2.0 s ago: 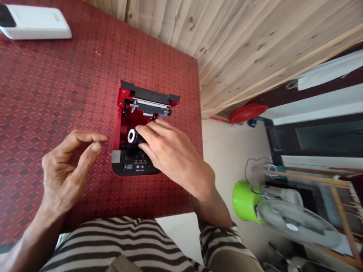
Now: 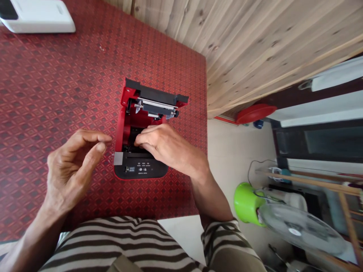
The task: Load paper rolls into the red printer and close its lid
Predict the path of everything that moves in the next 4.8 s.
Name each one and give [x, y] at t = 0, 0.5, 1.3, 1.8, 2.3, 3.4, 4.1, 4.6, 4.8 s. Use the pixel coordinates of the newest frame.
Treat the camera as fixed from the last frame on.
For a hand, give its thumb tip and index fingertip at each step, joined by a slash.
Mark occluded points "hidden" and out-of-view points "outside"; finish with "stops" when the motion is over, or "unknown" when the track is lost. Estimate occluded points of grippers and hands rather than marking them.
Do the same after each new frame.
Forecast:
red and black printer with hinged lid: [145, 125] [145, 125] [145, 125] [145, 125] [144, 137] [144, 140] [144, 140] [144, 140] [146, 129]
black paper roll with white end: [137, 138] [143, 141] [145, 139] [144, 141] hidden hidden hidden hidden [145, 139]
left hand: [105, 145]/[110, 141] [121, 153]/[127, 139] [139, 140]/[141, 138] [123, 59]/[127, 63] [131, 134]/[125, 98] [124, 140]/[121, 114] [120, 158]/[119, 127] [126, 155]/[123, 125] [125, 155]/[124, 124]
right hand: [142, 143]/[138, 153] [147, 134]/[139, 137] [156, 140]/[145, 142] [155, 159]/[147, 157] [153, 163]/[147, 160] [155, 163]/[153, 155] [174, 164]/[167, 172] stops

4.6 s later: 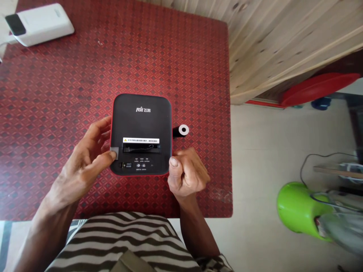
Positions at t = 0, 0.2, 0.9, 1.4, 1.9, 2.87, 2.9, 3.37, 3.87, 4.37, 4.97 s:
red and black printer with hinged lid: [141, 134] [142, 122] [142, 125] stops
black paper roll with white end: hidden [140, 132] [134, 132] [133, 126] [198, 116] [176, 153] stops
black paper roll with white end: [181, 131] [181, 131] [181, 131] [181, 131] [181, 131] [181, 131] [181, 131] [181, 131] [225, 117] [141, 131] [141, 128]
left hand: [119, 150]/[117, 119] [118, 150]/[117, 118] [111, 149]/[115, 127] [112, 148]/[115, 127] [113, 147]/[115, 127] [114, 144]/[116, 125] [115, 144]/[116, 125] [115, 143]/[118, 127] [112, 146]/[115, 126] [114, 148]/[118, 131] [115, 147]/[120, 131]
right hand: [174, 158]/[169, 169] [173, 158]/[168, 169] [137, 132]/[134, 132] [139, 126]/[134, 123] [175, 134]/[190, 112] [169, 157]/[172, 149] [169, 157]/[172, 149] [184, 138]/[187, 122] [200, 135]/[201, 112] [150, 135]/[143, 134] [152, 128]/[142, 131]

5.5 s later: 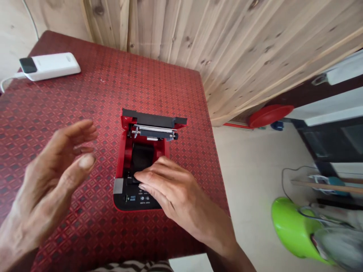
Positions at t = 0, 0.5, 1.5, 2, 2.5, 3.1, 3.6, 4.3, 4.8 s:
red and black printer with hinged lid: [145, 155] [146, 164] [144, 162] [143, 161] [145, 162] [146, 162] [147, 155] [145, 152] [145, 152]
black paper roll with white end: [142, 155] [145, 167] hidden hidden hidden hidden [146, 159] [138, 152] [138, 154]
left hand: [94, 157]/[94, 126] [120, 129]/[125, 134] [132, 170]/[123, 132] [123, 169]/[122, 142] [125, 188]/[122, 152] [126, 181]/[123, 150] [123, 182]/[125, 151] [132, 189]/[121, 151] [132, 187]/[122, 149]
right hand: [141, 186]/[134, 183] [154, 187]/[145, 179] [154, 190]/[148, 184] [188, 163]/[181, 158] [180, 166]/[173, 163] [179, 165]/[172, 163] [188, 168]/[183, 165] [142, 147]/[135, 147] [143, 150]/[135, 150]

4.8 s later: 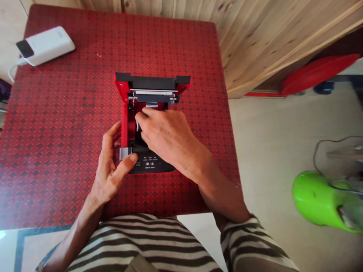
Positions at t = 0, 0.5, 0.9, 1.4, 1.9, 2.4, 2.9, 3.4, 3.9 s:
black paper roll with white end: [181, 149] [181, 149] [181, 149] [181, 149] [181, 149] [181, 149] [229, 183] [143, 132] [143, 132]
black paper roll with white end: [141, 125] [141, 123] [141, 123] [216, 109] [186, 118] stops
right hand: [144, 121]/[138, 124] [145, 119]/[136, 115] [145, 123]/[138, 118] [198, 118]/[202, 104] [178, 122]/[183, 115] [178, 155]/[180, 141] [215, 214]/[201, 166] [146, 138]/[146, 131] [144, 134]/[145, 130]

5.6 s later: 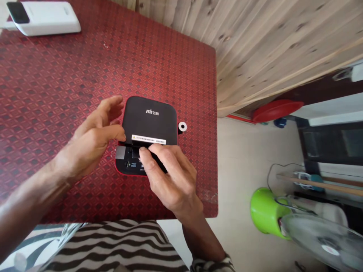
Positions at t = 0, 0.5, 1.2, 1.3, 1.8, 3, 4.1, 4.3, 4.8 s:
red and black printer with hinged lid: [148, 134] [148, 134] [147, 136] [147, 136] [148, 135] [148, 126] stops
black paper roll with white end: hidden hidden hidden hidden hidden [141, 131] [201, 156] [173, 156] [172, 156]
left hand: [130, 135]/[133, 104] [136, 135]/[134, 105] [119, 137]/[122, 117] [119, 145]/[121, 121] [126, 152]/[124, 122] [133, 162]/[122, 122] [144, 177]/[133, 120] stops
right hand: [148, 157]/[140, 153] [149, 157]/[141, 152] [186, 161]/[177, 158] [181, 161]/[172, 163] [174, 158]/[166, 165] [144, 132]/[137, 130] [186, 160]/[196, 151] [170, 161]/[173, 153] [186, 139]/[191, 127]

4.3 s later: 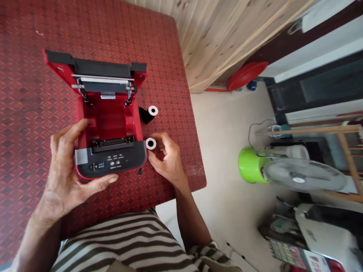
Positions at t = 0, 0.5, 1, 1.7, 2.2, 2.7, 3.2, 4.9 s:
red and black printer with hinged lid: [109, 122] [109, 122] [109, 122] [109, 122] [109, 122] [109, 122] [109, 125] [112, 132]
black paper roll with white end: [151, 113] [151, 113] [215, 157] [108, 123] [107, 125] [108, 128] [108, 128] hidden
right hand: [148, 150]/[149, 141] [158, 124]/[160, 111] [197, 168]/[166, 140] [115, 126]/[112, 127] [110, 120]/[108, 128] [116, 155]/[91, 149] [119, 155]/[110, 153] [156, 149]/[155, 134]

